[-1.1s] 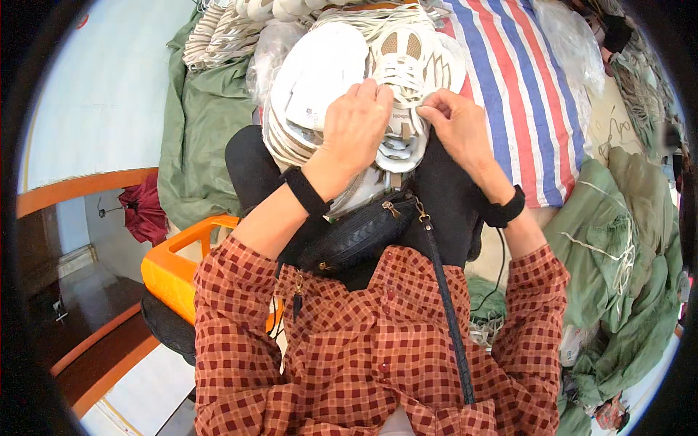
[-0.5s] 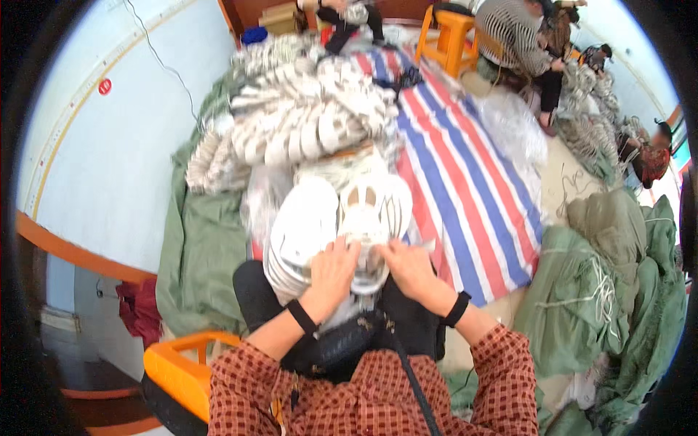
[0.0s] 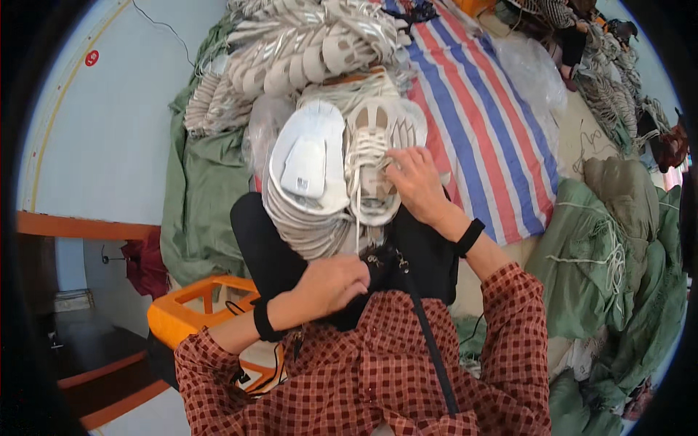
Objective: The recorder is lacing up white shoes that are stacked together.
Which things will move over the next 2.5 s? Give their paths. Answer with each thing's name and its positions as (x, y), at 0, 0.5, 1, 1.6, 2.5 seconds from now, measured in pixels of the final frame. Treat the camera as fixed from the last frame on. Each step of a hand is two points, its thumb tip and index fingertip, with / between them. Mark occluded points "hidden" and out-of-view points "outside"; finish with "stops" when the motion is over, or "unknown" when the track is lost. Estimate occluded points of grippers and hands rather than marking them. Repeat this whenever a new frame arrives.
white shoelace: (363, 166) (380, 170) (383, 179) (381, 182) (369, 188)
left hand: (364, 285)/(360, 281) (358, 174)/(356, 166) (362, 187)/(366, 170) (407, 237)/(409, 246) (371, 222)/(372, 221)
right hand: (396, 182)/(392, 171) (371, 222)/(370, 223) (349, 256)/(359, 254) (403, 188)/(404, 190) (386, 192)/(387, 197)

